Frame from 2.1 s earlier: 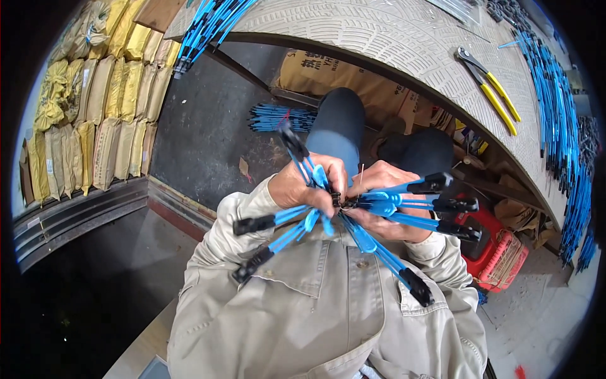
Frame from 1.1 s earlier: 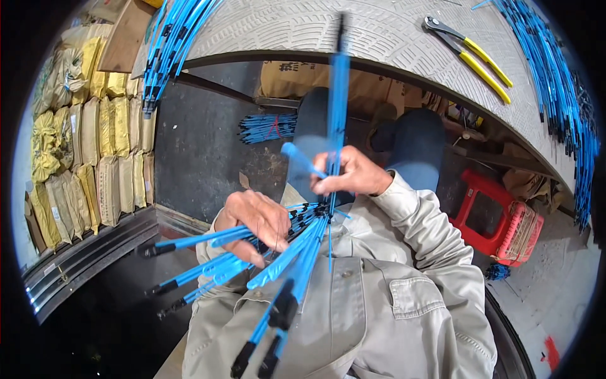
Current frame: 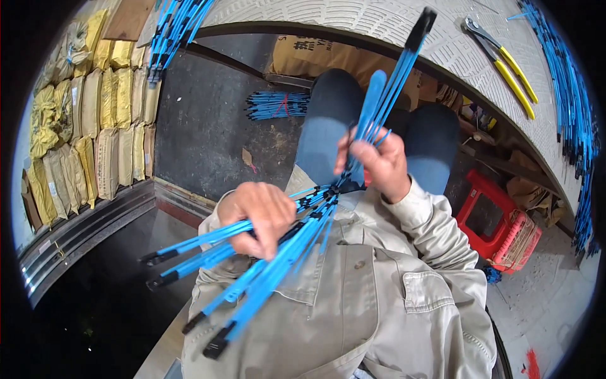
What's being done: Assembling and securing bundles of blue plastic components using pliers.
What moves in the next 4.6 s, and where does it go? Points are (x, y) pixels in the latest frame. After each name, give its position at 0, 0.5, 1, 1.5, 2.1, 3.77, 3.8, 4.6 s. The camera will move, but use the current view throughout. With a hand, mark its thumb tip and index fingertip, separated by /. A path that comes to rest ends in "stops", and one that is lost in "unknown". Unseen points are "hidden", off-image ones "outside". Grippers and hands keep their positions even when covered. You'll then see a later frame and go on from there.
bundle of blue umbrella ribs with black tips: (308, 213) (317, 230) (318, 224) (320, 222) (328, 221) (322, 188) (322, 182) (352, 183)
left hand: (264, 253)/(267, 256) (311, 228)/(314, 232) (309, 217)/(310, 227) (311, 211)/(312, 219) (317, 203)/(309, 206) (310, 190)/(338, 167) (306, 185)/(334, 161) (342, 191)/(368, 178)
right hand: (355, 144)/(346, 145) (329, 202)/(337, 197) (328, 196)/(336, 194) (331, 193)/(339, 194) (346, 204)/(345, 196) (477, 102)/(451, 34) (488, 39)/(461, 5) (412, 43)/outside

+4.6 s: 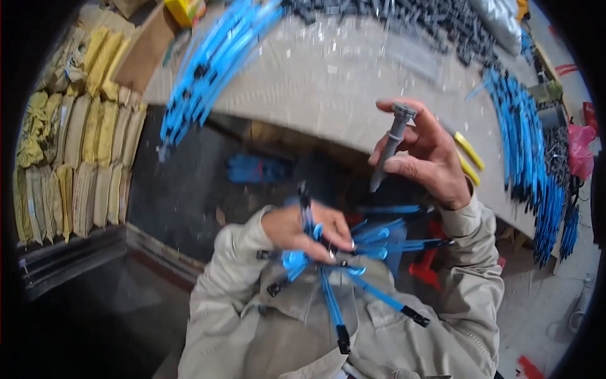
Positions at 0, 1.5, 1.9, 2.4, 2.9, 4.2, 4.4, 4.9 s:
bundle of blue umbrella ribs with black tips: (333, 258) (353, 289) (351, 291) (347, 288) (349, 287) (348, 296) (346, 296) (346, 284)
gray plastic notched runner tube: (392, 144) (359, 278) (355, 281) (349, 280) (353, 281) (354, 292) (351, 292) (349, 284)
left hand: (325, 264)/(345, 253) (349, 286)/(345, 274) (342, 294)/(339, 282) (340, 292)/(337, 280) (336, 290)/(349, 272) (337, 289)/(337, 279) (335, 286)/(335, 280) (334, 272)/(337, 263)
right hand: (386, 161)/(379, 115) (363, 280)/(356, 268) (361, 277)/(358, 274) (356, 290)/(357, 274) (349, 292)/(361, 268) (353, 305)/(358, 289) (351, 303)/(357, 286) (349, 291)/(357, 269)

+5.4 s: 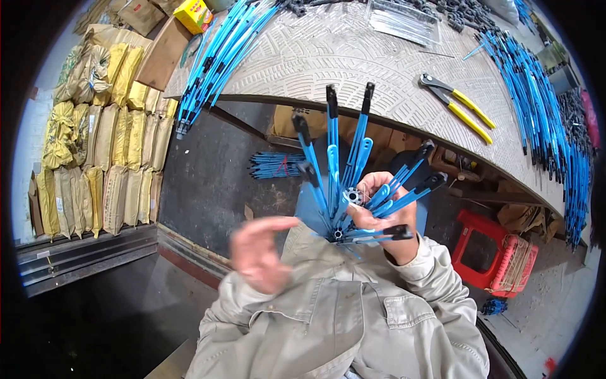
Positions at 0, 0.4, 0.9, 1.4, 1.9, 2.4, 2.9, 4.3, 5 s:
bundle of blue umbrella ribs with black tips: (350, 199) (353, 210) (359, 221) (346, 226) (337, 247) (345, 249) (321, 207) (339, 225) (347, 246)
gray plastic notched runner tube: (353, 196) (355, 208) (360, 224) (347, 230) (337, 244) (345, 246) (314, 210) (335, 230) (344, 249)
yellow-handled pliers: (457, 104) (457, 104) (457, 104) (457, 104) (457, 104) (457, 104) (457, 104) (398, 216) (393, 258)
left hand: (290, 251)/(270, 206) (335, 241)/(318, 208) (353, 239)/(357, 208) (355, 247)/(351, 213) (348, 272)/(353, 236) (361, 260)/(360, 237) (342, 219)/(334, 199) (357, 247)/(356, 219) (357, 278)/(374, 238)
right hand: (344, 215)/(355, 195) (348, 221)/(362, 202) (349, 241)/(371, 214) (376, 251)/(370, 199) (343, 255)/(345, 248) (350, 247)/(358, 244) (446, 138)/(453, 133) (405, 197)/(400, 190) (415, 280)/(414, 274)

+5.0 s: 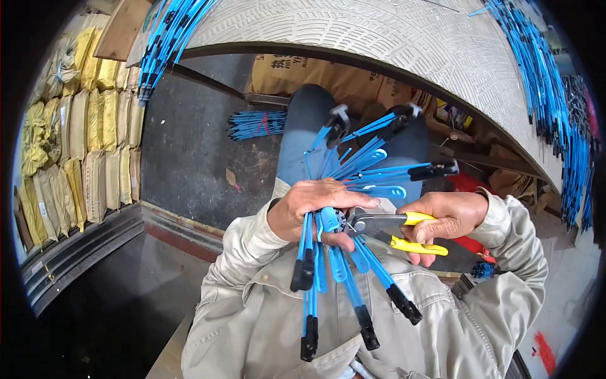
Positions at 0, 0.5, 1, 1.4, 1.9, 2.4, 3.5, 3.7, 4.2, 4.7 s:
bundle of blue umbrella ribs with black tips: (341, 216) (330, 203) (328, 194) (328, 199) (327, 195) (328, 198) (341, 204) (344, 210) stops
gray plastic notched runner tube: (338, 220) (325, 209) (326, 199) (324, 207) (322, 199) (323, 203) hidden hidden (337, 218) (341, 216)
yellow-handled pliers: (395, 229) (388, 209) (391, 193) (391, 204) (388, 201) (389, 207) (388, 228) (391, 239) (400, 219) (393, 218)
left hand: (355, 253)/(372, 205) (349, 242)/(354, 192) (357, 232)/(362, 179) (346, 244)/(359, 188) (353, 245)/(361, 187) (349, 242)/(357, 196) (345, 252)/(352, 208) (347, 254)/(353, 214) (349, 256)/(358, 212) (353, 255)/(359, 205)
right hand: (419, 254)/(417, 246) (410, 225)/(407, 209) (407, 183)/(407, 172) (420, 215)/(410, 201) (409, 211)/(401, 190) (411, 227)/(401, 208) (406, 251)/(410, 265) (402, 261)/(412, 271) (419, 221)/(415, 203) (405, 217)/(402, 200)

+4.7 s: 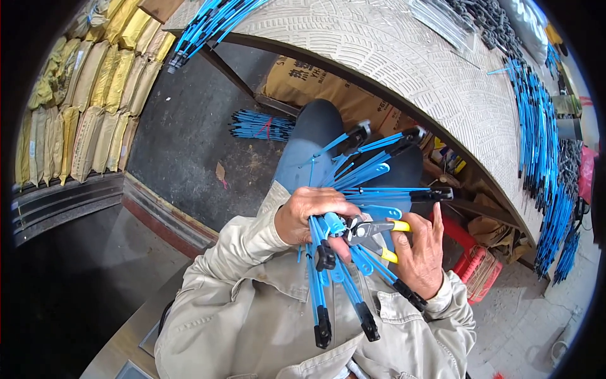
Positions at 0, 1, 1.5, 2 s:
bundle of blue umbrella ribs with black tips: (341, 224) (349, 204) (350, 220) (351, 207)
yellow-handled pliers: (384, 237) (383, 212) (405, 237) (401, 225)
left hand: (343, 263)/(359, 218) (362, 243)/(363, 200) (337, 261)/(359, 221) (345, 248)/(356, 207)
right hand: (393, 238)/(394, 222) (376, 219)/(388, 214) (418, 260)/(424, 245) (418, 249)/(419, 228)

